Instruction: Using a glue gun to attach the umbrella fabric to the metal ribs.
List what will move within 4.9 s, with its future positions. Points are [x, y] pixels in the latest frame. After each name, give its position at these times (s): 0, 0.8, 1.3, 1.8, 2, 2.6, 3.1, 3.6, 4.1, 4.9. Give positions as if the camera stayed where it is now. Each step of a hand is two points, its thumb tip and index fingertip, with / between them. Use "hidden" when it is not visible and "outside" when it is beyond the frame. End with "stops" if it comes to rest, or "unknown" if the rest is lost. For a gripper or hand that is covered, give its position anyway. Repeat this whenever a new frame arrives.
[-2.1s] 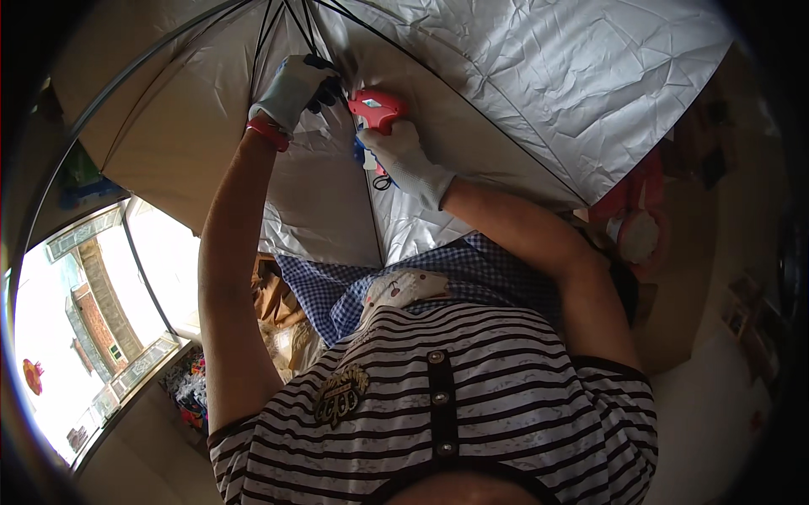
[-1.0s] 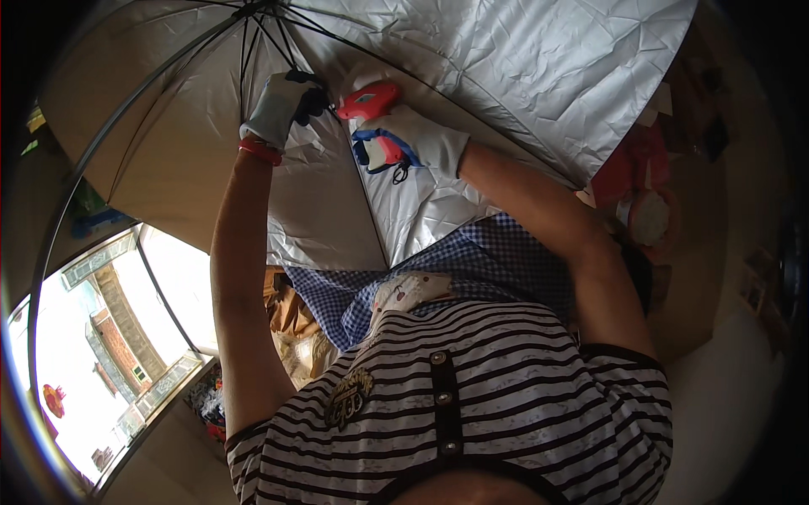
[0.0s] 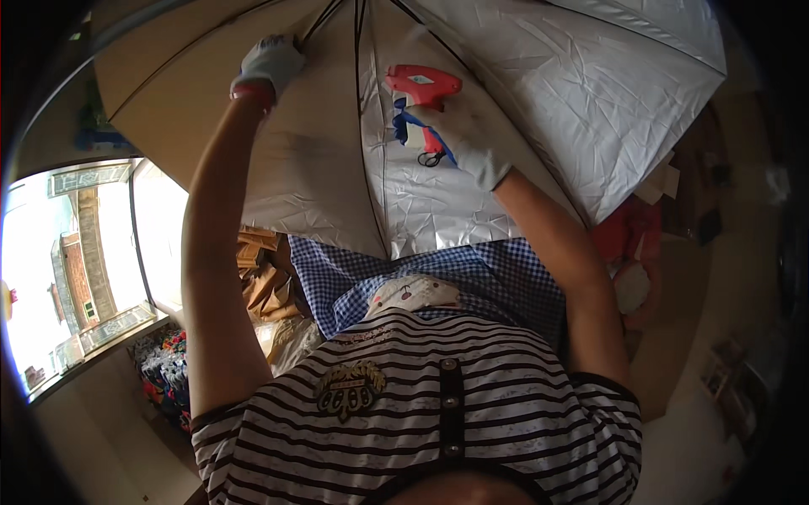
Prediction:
brown umbrella with silver lining: [373, 69] [406, 81] [410, 77] [382, 69] [372, 73] [399, 79] [407, 82] [408, 75] [373, 67] [398, 71]
red glue gun: [423, 96] [418, 125] [418, 126] [417, 110] [432, 97] [430, 116] [418, 137] [419, 132] [413, 105] [425, 111]
left hand: [308, 53]/[291, 48] [380, 70]/[382, 81] [381, 68]/[384, 79] [338, 49]/[331, 51] [300, 58]/[282, 57] [384, 80]/[380, 87] [384, 82]/[383, 88] [379, 81]/[388, 84] [312, 63]/[311, 63] [380, 75]/[380, 83]
right hand: [409, 120]/[411, 104] [402, 136]/[405, 132] [405, 131]/[402, 131] [397, 122]/[390, 123] [415, 113]/[414, 105] [412, 127]/[414, 132] [399, 146]/[400, 151] [405, 135]/[395, 140] [397, 118]/[395, 111] [411, 121]/[413, 125]

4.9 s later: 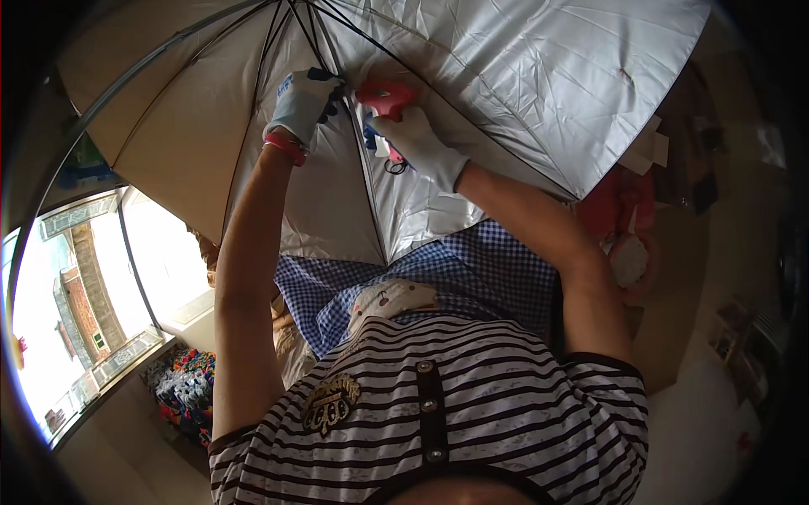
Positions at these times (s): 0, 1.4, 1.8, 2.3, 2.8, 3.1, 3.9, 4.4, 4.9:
brown umbrella with silver lining: [354, 69] [341, 63] [346, 72] [362, 70] [363, 66] [361, 62] [329, 61] [354, 71] [365, 68]
red glue gun: [387, 107] [370, 101] [394, 96] [380, 125] [383, 122] [387, 114] [372, 104] [395, 100] [382, 123]
left hand: [335, 77]/[338, 84] [286, 65]/[285, 73] [327, 84]/[309, 83] [339, 71]/[340, 88] [334, 74]/[340, 80] [329, 72]/[338, 78] [274, 61]/[277, 67] [346, 76]/[329, 81] [344, 71]/[346, 81]
right hand: [372, 120]/[377, 123] [363, 121]/[362, 117] [379, 109]/[381, 105] [366, 134]/[369, 146] [366, 132]/[367, 127] [370, 126]/[361, 136] [361, 120]/[350, 120] [380, 114]/[381, 109] [368, 133]/[369, 139]

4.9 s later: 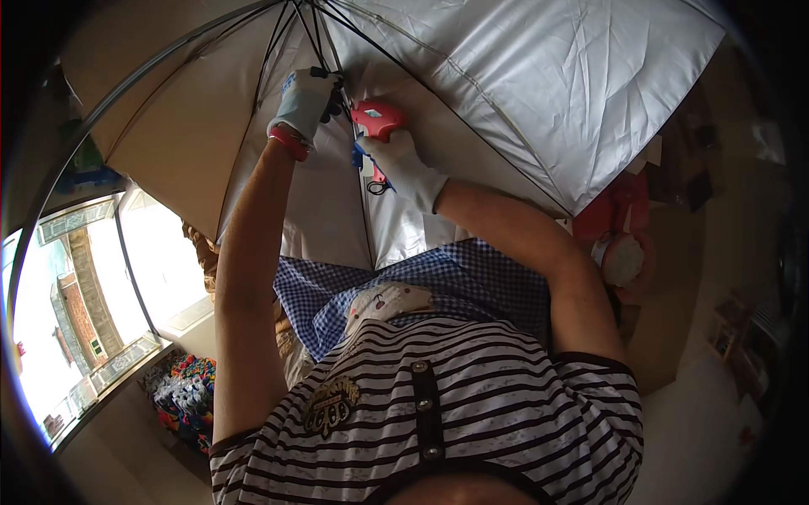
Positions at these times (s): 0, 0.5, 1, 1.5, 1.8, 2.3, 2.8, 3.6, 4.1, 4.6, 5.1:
brown umbrella with silver lining: [360, 73] [363, 72] [359, 63] [331, 67] [350, 66] [354, 65] [354, 65] [333, 35] [338, 38] [309, 8] [58, 192]
red glue gun: [377, 128] [378, 126] [382, 119] [384, 92] [390, 95] [373, 120] [374, 118] [383, 105] [650, 171] hidden hidden
left hand: [339, 76]/[342, 86] [335, 73]/[338, 88] [339, 72]/[347, 81] [257, 60]/[235, 62] [337, 68]/[325, 76] [331, 67]/[336, 82] [330, 68]/[337, 77] [327, 68]/[335, 75] [235, 1]/[274, 5] outside unknown
right hand: [363, 138]/[364, 144] [365, 137]/[365, 131] [364, 126]/[362, 130] [367, 107]/[366, 96] [374, 110]/[375, 103] [359, 130]/[359, 132] [360, 128]/[361, 129] [362, 116]/[367, 121] [634, 170]/[643, 162] [581, 194]/[596, 188] [592, 151]/[605, 137]

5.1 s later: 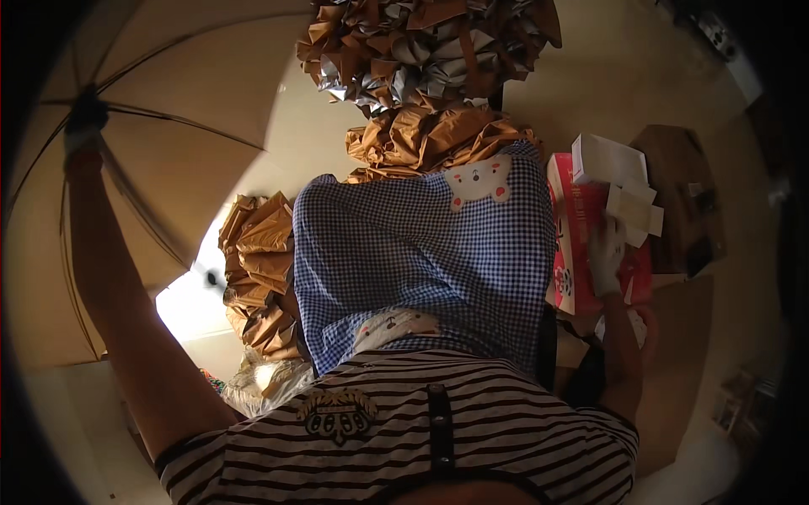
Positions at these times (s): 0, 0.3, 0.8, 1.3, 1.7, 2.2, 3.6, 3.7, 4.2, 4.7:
brown umbrella with silver lining: [120, 145] [101, 162] [105, 307] [190, 213] [229, 210] [260, 208] [206, 286] stops
brown umbrella with silver lining: [430, 136] [430, 136] [430, 136] [430, 136] [430, 136] [430, 136] [338, 149] [320, 133] [235, 120] [220, 205]
left hand: [90, 98]/[93, 86] [68, 116]/[71, 105] [93, 152]/[94, 163] [270, 207]/[269, 195] [285, 326]/[285, 316] [274, 254]/[274, 249] [305, 216]/[309, 208] [306, 209]/[308, 198] [304, 194]/[302, 182] [352, 187]/[348, 173]
right hand: [596, 225]/[608, 211] [289, 171]/[281, 154] [277, 221]/[261, 214] [256, 217]/[269, 222] [288, 230]/[295, 230] [265, 237]/[267, 211] [317, 124]/[328, 126] [289, 100]/[301, 100] outside [109, 185]/[122, 183]

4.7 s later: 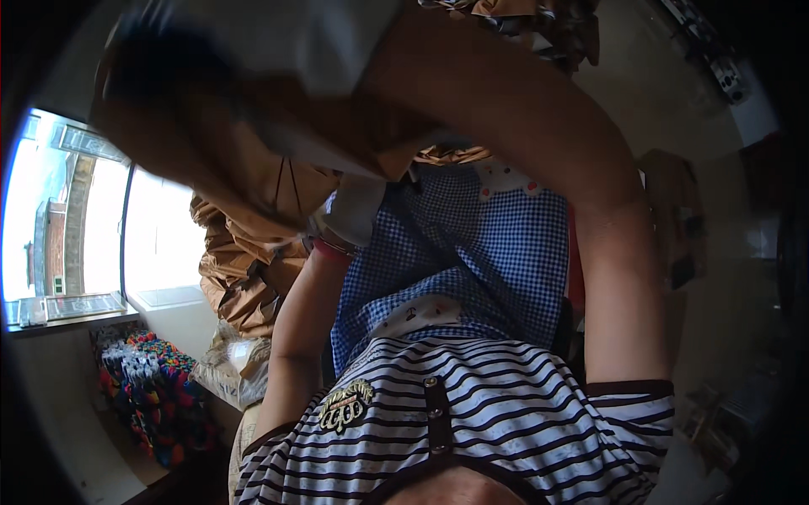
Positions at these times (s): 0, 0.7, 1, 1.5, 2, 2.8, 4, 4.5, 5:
brown umbrella with silver lining: [259, 139] [256, 103] [206, 96] [134, 90] [70, 154] [180, 67] [462, 44] [415, 16] [419, 39]
left hand: [389, 152]/[384, 137] [284, 110]/[279, 92] [274, 134]/[273, 129] [181, 72]/[188, 61] [86, 113]/[95, 111] [134, 24]/[145, 8] [412, 8]/[425, 15] outside [564, 243]/[564, 214]
right hand: [129, 80]/[143, 87] [290, 128]/[304, 141] [287, 152]/[286, 177] [286, 159]/[295, 194] [275, 257]/[279, 270] [327, 118]/[331, 81] outside [558, 189]/[554, 188] [570, 230]/[570, 223]

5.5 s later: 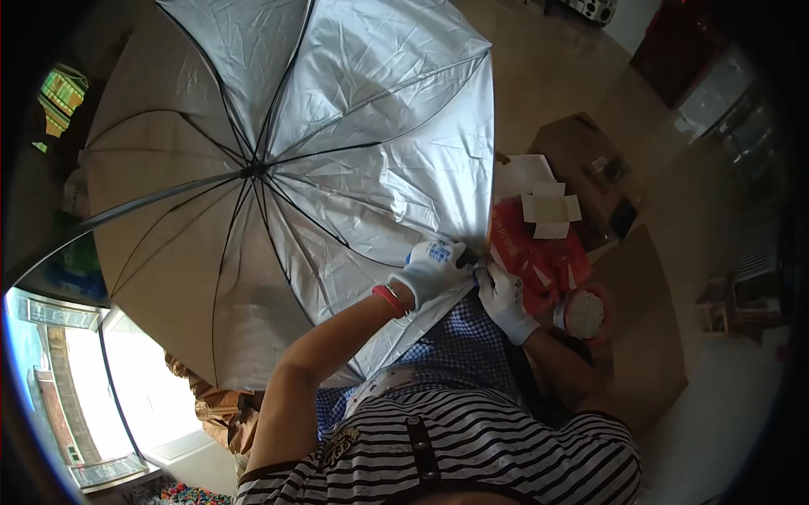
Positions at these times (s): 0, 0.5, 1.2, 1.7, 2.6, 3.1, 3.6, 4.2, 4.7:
brown umbrella with silver lining: [278, 183] [288, 162] [287, 169] [294, 191] [301, 189] [306, 191] [308, 188] [303, 188] [309, 202]
left hand: [471, 275]/[463, 261] [455, 101]/[444, 96] [473, 101]/[469, 85] [328, 290]/[286, 279] [338, 264]/[320, 259] [333, 269]/[316, 263] [324, 269]/[314, 265] stops
right hand: [482, 273]/[480, 268] [510, 34]/[497, 39] [470, 43]/[487, 52] [390, 140]/[363, 108] [362, 97]/[351, 83] [380, 205]/[370, 190] [398, 146]/[393, 134] [388, 117]/[391, 111] [600, 78]/[592, 70]

